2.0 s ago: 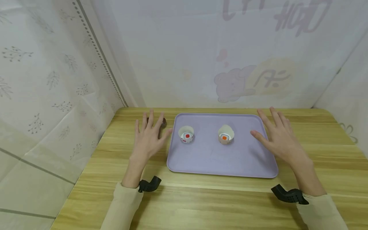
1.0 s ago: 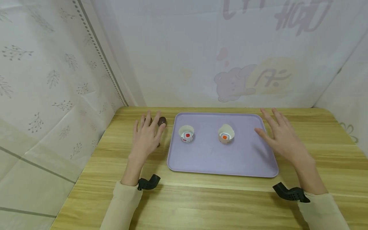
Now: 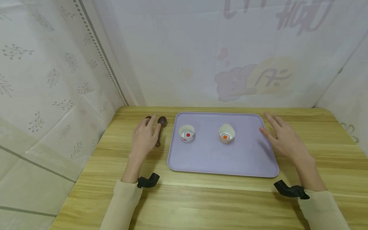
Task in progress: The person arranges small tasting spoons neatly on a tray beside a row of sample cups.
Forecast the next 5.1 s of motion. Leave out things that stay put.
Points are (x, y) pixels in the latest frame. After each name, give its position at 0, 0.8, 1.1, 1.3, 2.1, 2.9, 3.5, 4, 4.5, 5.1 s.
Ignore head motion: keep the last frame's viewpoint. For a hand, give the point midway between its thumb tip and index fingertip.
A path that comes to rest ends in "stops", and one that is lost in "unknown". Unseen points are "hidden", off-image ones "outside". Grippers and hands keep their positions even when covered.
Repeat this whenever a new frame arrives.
left hand: (153, 119) (152, 124) (152, 126) (153, 127) (154, 131) (155, 134) (156, 134) (156, 135) (155, 131) (155, 129)
right hand: (260, 120) (261, 124) (260, 126) (260, 128) (261, 133) stops

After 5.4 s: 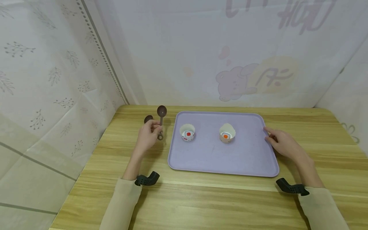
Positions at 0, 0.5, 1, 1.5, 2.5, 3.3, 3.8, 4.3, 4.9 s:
brown plastic measuring spoon: (161, 121) (164, 118) (168, 116) (174, 118) (185, 119) (193, 120) (200, 122) (204, 123) (207, 126)
left hand: (156, 126) (159, 123) (164, 122) (170, 124) (181, 127) (190, 127) (197, 128) (200, 130) (203, 132)

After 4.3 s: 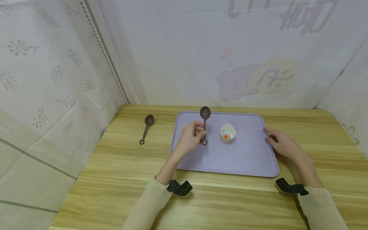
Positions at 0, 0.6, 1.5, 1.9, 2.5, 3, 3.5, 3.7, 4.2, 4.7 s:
brown plastic measuring spoon: (205, 123) (207, 126) (209, 130) (209, 132) stops
left hand: (201, 130) (203, 132) (204, 138) (204, 139) (203, 140) (203, 140) (203, 140) (204, 139) (205, 138) (208, 135)

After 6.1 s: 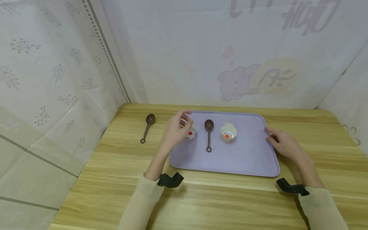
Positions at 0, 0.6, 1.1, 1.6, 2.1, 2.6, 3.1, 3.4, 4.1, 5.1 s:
left hand: (187, 118) (177, 114) (167, 114) (158, 116) (148, 117) (141, 120) (138, 125) (139, 126) (140, 128) (145, 123)

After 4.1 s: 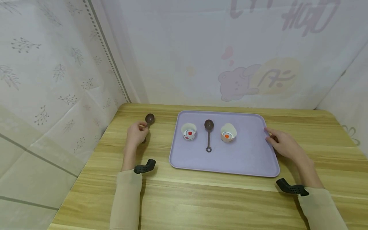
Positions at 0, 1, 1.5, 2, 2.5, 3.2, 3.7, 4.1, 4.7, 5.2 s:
brown plastic measuring spoon: (147, 127) (150, 121) (152, 117) (158, 114) (164, 113) (174, 113) (181, 112) (192, 113) (205, 114) (213, 115)
left hand: (140, 128) (145, 122) (147, 118) (153, 116) (159, 114) (170, 114) (177, 114) (188, 114) (201, 116) (209, 117)

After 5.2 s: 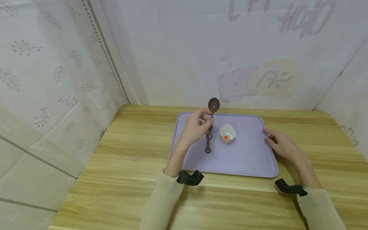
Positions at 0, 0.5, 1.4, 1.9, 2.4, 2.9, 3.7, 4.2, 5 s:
brown plastic measuring spoon: (212, 116) (222, 120) (242, 126) (246, 128) (252, 132) (254, 134) (253, 137) stops
left hand: (208, 118) (219, 121) (239, 127) (244, 130) (249, 134) (249, 136) (248, 140) stops

